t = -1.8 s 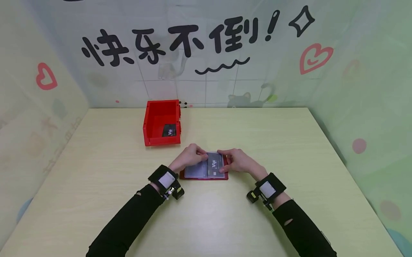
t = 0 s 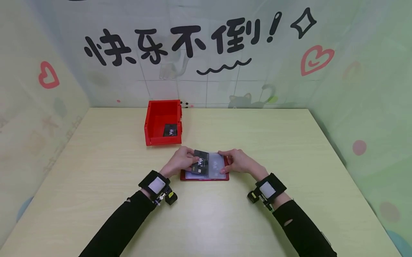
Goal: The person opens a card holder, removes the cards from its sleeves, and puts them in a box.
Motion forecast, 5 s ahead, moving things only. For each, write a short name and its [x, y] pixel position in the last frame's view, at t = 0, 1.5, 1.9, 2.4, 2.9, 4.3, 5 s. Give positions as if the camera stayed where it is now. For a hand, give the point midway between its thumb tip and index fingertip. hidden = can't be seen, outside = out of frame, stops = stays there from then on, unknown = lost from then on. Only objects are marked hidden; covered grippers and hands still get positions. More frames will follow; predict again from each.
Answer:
black VIP card: [200, 163] [168, 125] [169, 123] [171, 129] stops
left hand: [195, 155] [162, 120] [163, 119] [167, 127] [169, 131] [202, 163] [202, 163]

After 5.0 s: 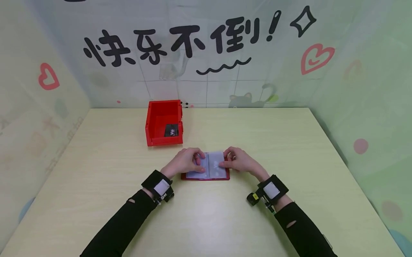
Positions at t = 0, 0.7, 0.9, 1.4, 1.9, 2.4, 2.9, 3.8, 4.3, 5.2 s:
left hand: [202, 163] [199, 157] [199, 155] [197, 155] [196, 153] [196, 155] [203, 159] [204, 157] stops
right hand: [219, 160] [213, 155] [210, 156] [206, 159] [215, 158] stops

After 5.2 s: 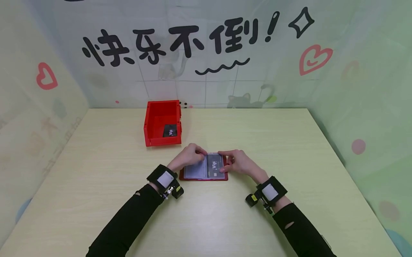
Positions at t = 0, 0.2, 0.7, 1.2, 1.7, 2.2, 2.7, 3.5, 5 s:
black VIP card: [215, 166] [215, 166] [215, 164] [216, 165] [209, 165] [205, 166] [197, 163] [176, 144] [171, 129]
left hand: [203, 155] [204, 154] [205, 153] [205, 153] [201, 154] [200, 157] [193, 154] [172, 136] [168, 125]

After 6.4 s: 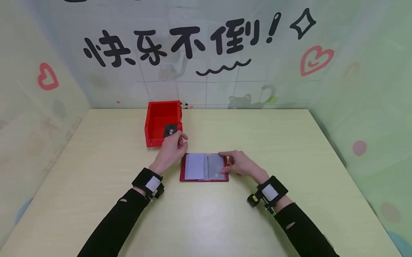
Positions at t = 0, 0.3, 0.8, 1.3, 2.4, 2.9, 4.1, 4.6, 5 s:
left hand: [186, 142] [201, 159] [200, 161] [201, 161] [195, 159] [194, 157] [204, 160] stops
right hand: [216, 161] [216, 161] [216, 161] [215, 159] [208, 161] [205, 166] [217, 161] stops

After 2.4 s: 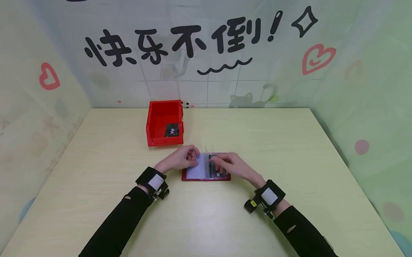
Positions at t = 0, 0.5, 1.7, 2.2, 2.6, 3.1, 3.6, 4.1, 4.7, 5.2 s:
left hand: [196, 158] [196, 156] [206, 160] [207, 159] [206, 158] [207, 158] [208, 156] stops
right hand: [209, 160] [206, 165] [219, 160] stops

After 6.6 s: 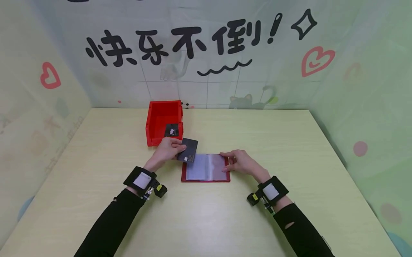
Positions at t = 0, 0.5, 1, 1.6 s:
plain black chip card: [187, 151] [172, 132] [168, 124] [171, 128]
left hand: [183, 144] [167, 126] [162, 118] [165, 120]

